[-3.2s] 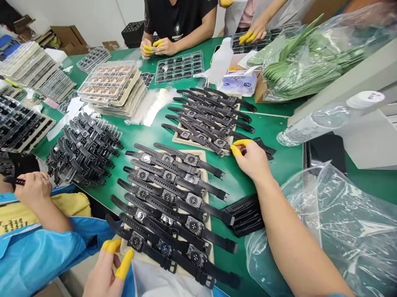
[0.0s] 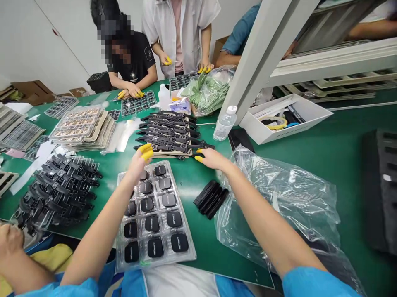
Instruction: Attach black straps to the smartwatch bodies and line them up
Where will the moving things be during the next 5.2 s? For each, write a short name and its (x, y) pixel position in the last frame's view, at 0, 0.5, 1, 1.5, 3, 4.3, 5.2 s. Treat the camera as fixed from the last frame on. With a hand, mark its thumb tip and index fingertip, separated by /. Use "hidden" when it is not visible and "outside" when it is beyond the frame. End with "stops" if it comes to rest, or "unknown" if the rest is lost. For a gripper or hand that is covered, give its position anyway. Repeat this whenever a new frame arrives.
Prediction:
black smartwatch body: (160, 171) (160, 171) (175, 179) (176, 165) (192, 185) (190, 186) (193, 188)
pair of black straps: hidden hidden (203, 203) (198, 192) (199, 202) (193, 199) (186, 204)
left hand: (149, 152)/(148, 147) (155, 165)/(153, 167) (181, 190)/(175, 188) (179, 174)/(175, 170) (189, 186)/(197, 181) (184, 187)/(201, 180) (188, 189)/(203, 181)
right hand: (197, 158)/(196, 155) (205, 201)/(199, 191) (205, 200)/(201, 202) (204, 171)/(195, 182) (195, 186)/(196, 191) (193, 189)/(196, 193) (192, 192)/(195, 199)

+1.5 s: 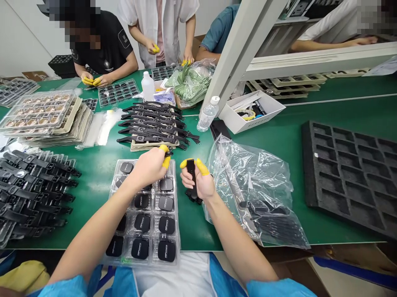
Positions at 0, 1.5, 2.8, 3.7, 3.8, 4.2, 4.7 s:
black smartwatch body: (167, 153) (183, 173) (182, 173) (185, 175) (186, 175) (179, 170) (170, 164)
pair of black straps: (192, 177) (193, 187) (188, 185) (183, 190) (184, 189) (186, 190) (185, 174)
left hand: (170, 163)/(166, 160) (180, 175)/(186, 169) (174, 176)/(191, 167) (179, 178)/(192, 169) (179, 178)/(192, 168) (185, 183)/(187, 173) (162, 167)/(171, 158)
right hand: (194, 158)/(186, 169) (187, 173)/(187, 178) (185, 176)/(187, 180) (184, 179)/(187, 186) (185, 178)/(188, 186) (186, 178)/(190, 187) (185, 178)/(184, 177)

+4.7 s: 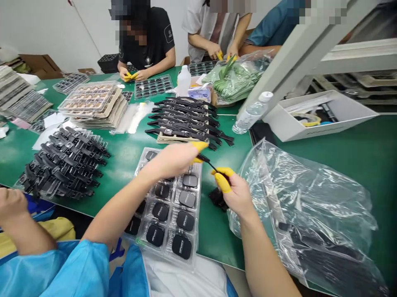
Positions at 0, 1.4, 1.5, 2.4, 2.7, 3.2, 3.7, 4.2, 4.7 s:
black smartwatch body: (200, 156) (191, 160) stops
black smartwatch body: hidden (205, 163) (209, 167) (209, 174) (207, 176) (170, 141) (210, 176) (212, 176) (212, 171)
pair of black straps: (216, 169) (176, 150) stops
pair of black straps: hidden (249, 190) (229, 191) (224, 182) (221, 185) (211, 159) (220, 183) (236, 181) (245, 179)
left hand: (189, 158)/(200, 151) (205, 168)/(208, 161) (205, 173)/(216, 166) (203, 181)/(216, 171) (202, 179)/(215, 171) (179, 139)/(173, 139) (201, 176)/(223, 168) (205, 182)/(218, 169) (199, 172)/(216, 157)
right hand: (214, 174)/(211, 174) (255, 171)/(246, 177) (232, 174)/(219, 186) (215, 175)/(209, 184) (213, 175)/(207, 182) (214, 178)/(212, 186) (214, 179)/(212, 185) (214, 175)/(213, 181) (213, 183)/(212, 182)

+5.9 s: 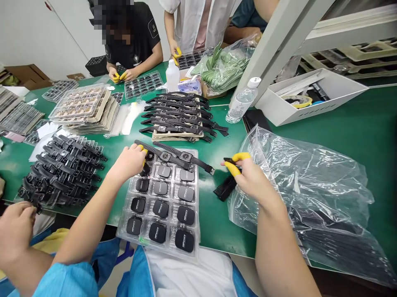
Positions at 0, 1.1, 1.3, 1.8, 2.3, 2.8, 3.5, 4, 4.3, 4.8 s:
black smartwatch body: (148, 155) (199, 174) (201, 173) (195, 172) (171, 150) (203, 175) stops
pair of black straps: (232, 163) (208, 189) (209, 188) (210, 190) (216, 182) (198, 186) (198, 188) (204, 189) (208, 190) (214, 191)
left hand: (142, 159)/(144, 158) (192, 177)/(211, 167) (195, 180)/(213, 167) (197, 178)/(205, 168) (180, 152)/(180, 142) (189, 176)/(209, 169) (189, 177)/(208, 169) (191, 182)/(205, 172) (191, 181)/(208, 170) (197, 183)/(213, 166)
right hand: (225, 164)/(229, 164) (203, 177)/(198, 181) (205, 175)/(200, 179) (205, 174)/(199, 177) (207, 173)/(206, 175) (201, 180)/(200, 186) (204, 179)/(201, 185) (200, 175)/(198, 180) (203, 176)/(197, 178) (209, 179)/(202, 180)

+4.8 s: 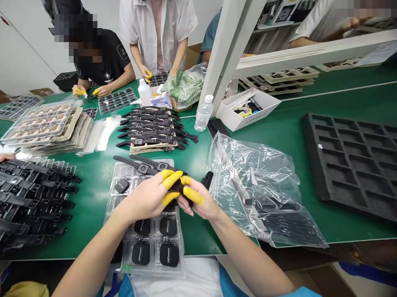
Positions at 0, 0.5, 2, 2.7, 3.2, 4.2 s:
black smartwatch body: (177, 186) (134, 180) (124, 169) stops
black smartwatch body: (167, 184) (167, 184) hidden (168, 177) (167, 174) (177, 181)
pair of black straps: (188, 198) (153, 186) (112, 167) stops
pair of black straps: hidden hidden (205, 192) (196, 176) (201, 178) (184, 194)
left hand: (174, 192)/(185, 175) (125, 176)/(127, 179) (162, 185)/(162, 187) (170, 180)/(168, 175) (170, 177)/(174, 168) (169, 186)/(184, 176)
right hand: (182, 187)/(178, 189) (191, 187)/(190, 182) (206, 197)/(201, 189) (194, 177)/(193, 177) (209, 163)/(198, 167) (180, 186)/(177, 189)

